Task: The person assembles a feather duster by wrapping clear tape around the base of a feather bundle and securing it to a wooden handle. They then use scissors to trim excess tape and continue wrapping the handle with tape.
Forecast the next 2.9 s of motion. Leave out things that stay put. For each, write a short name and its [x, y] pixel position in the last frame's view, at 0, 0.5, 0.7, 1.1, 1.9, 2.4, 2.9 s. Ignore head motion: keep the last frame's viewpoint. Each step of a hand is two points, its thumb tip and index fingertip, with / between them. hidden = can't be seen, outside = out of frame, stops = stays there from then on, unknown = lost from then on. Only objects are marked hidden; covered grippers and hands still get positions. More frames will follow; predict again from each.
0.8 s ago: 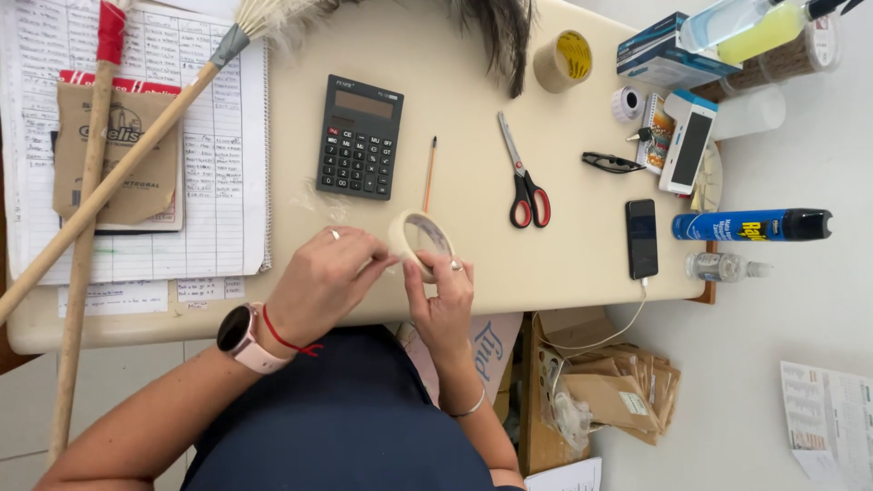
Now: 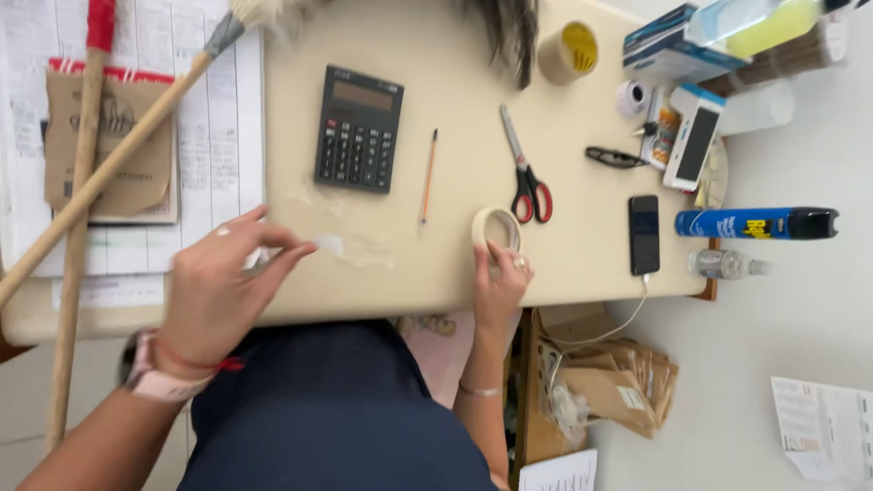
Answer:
strip of clear tape: [349, 251] [370, 256] [384, 233] [381, 250] [357, 253] stops
left hand: [309, 250]/[291, 249] [349, 264]/[352, 249] [353, 244]/[367, 218] [369, 259]/[373, 254] [340, 264]/[336, 263] [344, 264]/[337, 262] [350, 262]/[337, 262]
right hand: [479, 246]/[485, 244] [380, 261]/[389, 259] [401, 238]/[428, 205] [390, 263]/[426, 217] [366, 259]/[394, 221] [364, 254]/[394, 211] [357, 283]/[399, 235]

